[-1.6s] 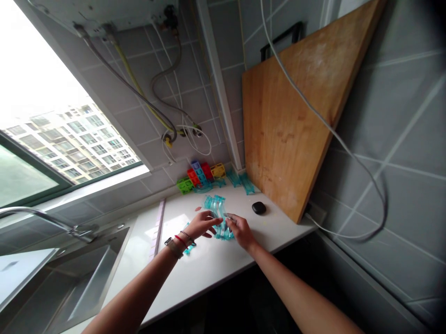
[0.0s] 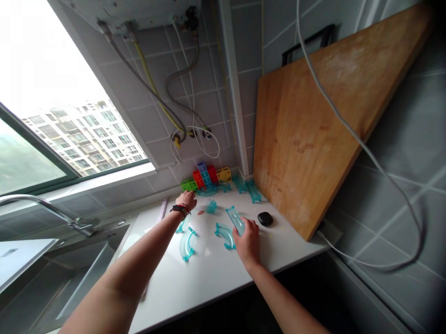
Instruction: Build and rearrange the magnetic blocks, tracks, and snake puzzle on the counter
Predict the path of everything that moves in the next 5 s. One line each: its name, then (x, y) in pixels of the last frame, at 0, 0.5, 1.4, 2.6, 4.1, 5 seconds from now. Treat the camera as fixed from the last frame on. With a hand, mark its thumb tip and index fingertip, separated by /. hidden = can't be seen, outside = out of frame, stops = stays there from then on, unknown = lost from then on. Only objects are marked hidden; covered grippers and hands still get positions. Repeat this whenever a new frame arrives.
narrow curved teal track: (207, 192) (209, 191) (218, 235) (207, 206) (206, 212) (206, 212)
narrow curved teal track: hidden hidden (221, 231) (241, 215) (238, 214) (237, 213)
left hand: (197, 200)/(193, 196) (207, 193)/(205, 189) (221, 244)/(214, 245) (204, 211)/(201, 205) (217, 212)/(219, 209) (221, 239)/(227, 240)
right hand: (237, 227)/(240, 218) (234, 225)/(237, 218) (218, 245)/(220, 233) (237, 226)/(238, 224) (237, 224)/(236, 226) (234, 204)/(243, 201)

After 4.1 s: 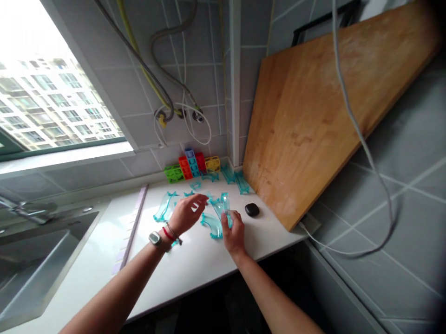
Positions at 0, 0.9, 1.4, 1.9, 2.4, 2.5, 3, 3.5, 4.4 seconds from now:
straight teal track: hidden hidden hidden (207, 212) (206, 217) (206, 217) (205, 215) (205, 205) (191, 220)
straight teal track: (242, 184) (242, 184) (244, 184) (212, 212) (238, 176) (242, 182) hidden hidden (245, 191)
left hand: (203, 203)/(206, 200) (206, 231)/(212, 231) (203, 231)/(209, 231) (205, 235)/(209, 221) (204, 232)/(202, 237) (204, 230)/(202, 235) (204, 228)/(202, 233) (197, 224)/(205, 239) (211, 247)/(209, 253)
right hand: (224, 215)/(222, 218) (221, 195)/(230, 193) (239, 183)/(243, 181) (210, 224)/(213, 208) (237, 187)/(244, 183) (240, 190)/(247, 187) (222, 194)/(228, 193) (200, 205)/(203, 211) (220, 177)/(225, 177)

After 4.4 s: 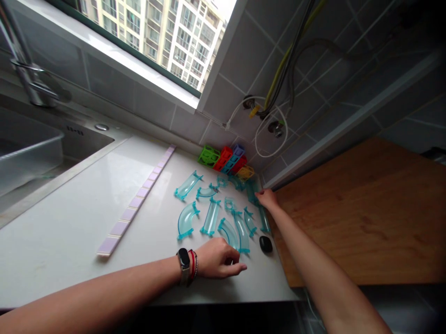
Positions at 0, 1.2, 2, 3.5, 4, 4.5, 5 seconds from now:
long straight teal track: hidden (252, 254) (181, 217) (186, 220) stops
long straight teal track: (252, 192) (270, 265) (258, 247) stops
small curved teal track: (238, 183) (238, 183) (238, 183) (238, 183) (238, 183) (238, 184) (237, 192)
left hand: (245, 269)/(232, 271) (262, 280)/(241, 274) (186, 225)/(165, 221) (238, 153)/(238, 147) (243, 161)/(249, 143) (243, 187)/(246, 182) (239, 192)/(240, 187)
right hand: (255, 192)/(257, 194) (272, 306)/(278, 323) (259, 267)/(262, 264) (267, 262)/(265, 273) (270, 262)/(266, 273) (268, 261)/(264, 270) (267, 260)/(265, 269)

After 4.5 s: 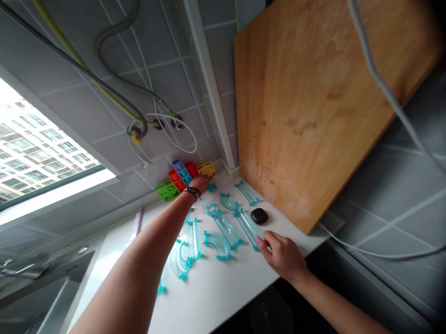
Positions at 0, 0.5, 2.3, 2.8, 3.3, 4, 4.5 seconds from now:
yellow magnetic cube: (208, 169) (208, 169) (208, 169) (211, 170) (217, 164) (236, 319) outside
left hand: (213, 186)/(213, 180) (210, 195)/(209, 190) unknown
right hand: (259, 240)/(266, 248) (258, 240)/(266, 247) (262, 238)/(266, 246) (263, 238)/(267, 248) (263, 238)/(267, 248) outside/(241, 309) outside

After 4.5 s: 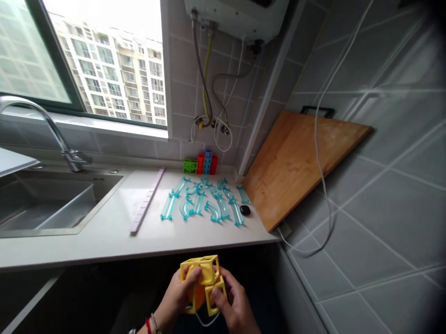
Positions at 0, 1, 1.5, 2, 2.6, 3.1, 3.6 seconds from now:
yellow magnetic cube: (216, 297) (253, 222) stops
yellow magnetic cube: (210, 270) (146, 317) outside (226, 245) (224, 175) (228, 174) (234, 174)
yellow magnetic cube: (190, 272) (151, 302) (205, 309) (189, 258) (169, 245) (181, 242) (224, 255)
yellow magnetic cube: (193, 300) outside (169, 309) (188, 280) (167, 257) (181, 258) (222, 273)
left hand: (201, 267)/(204, 269) (152, 304)/(158, 302) outside/(213, 321) (180, 247)/(190, 257) (167, 223)/(170, 237) (184, 222)/(186, 232) (229, 240)/(232, 244)

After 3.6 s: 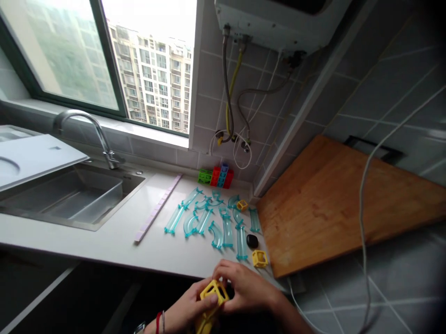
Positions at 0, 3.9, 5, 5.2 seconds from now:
yellow magnetic cube: (215, 295) (224, 195) stops
yellow magnetic cube: (205, 322) (185, 191) stops
green magnetic cube cluster: (205, 176) (201, 179) (195, 252) (196, 255)
left hand: (216, 296)/(222, 293) (176, 246)/(174, 255) (192, 248)/(196, 240) (197, 252)/(200, 245)
right hand: (218, 317)/(213, 288) (201, 179)/(201, 175) (202, 244)/(202, 243) (206, 248)/(210, 241)

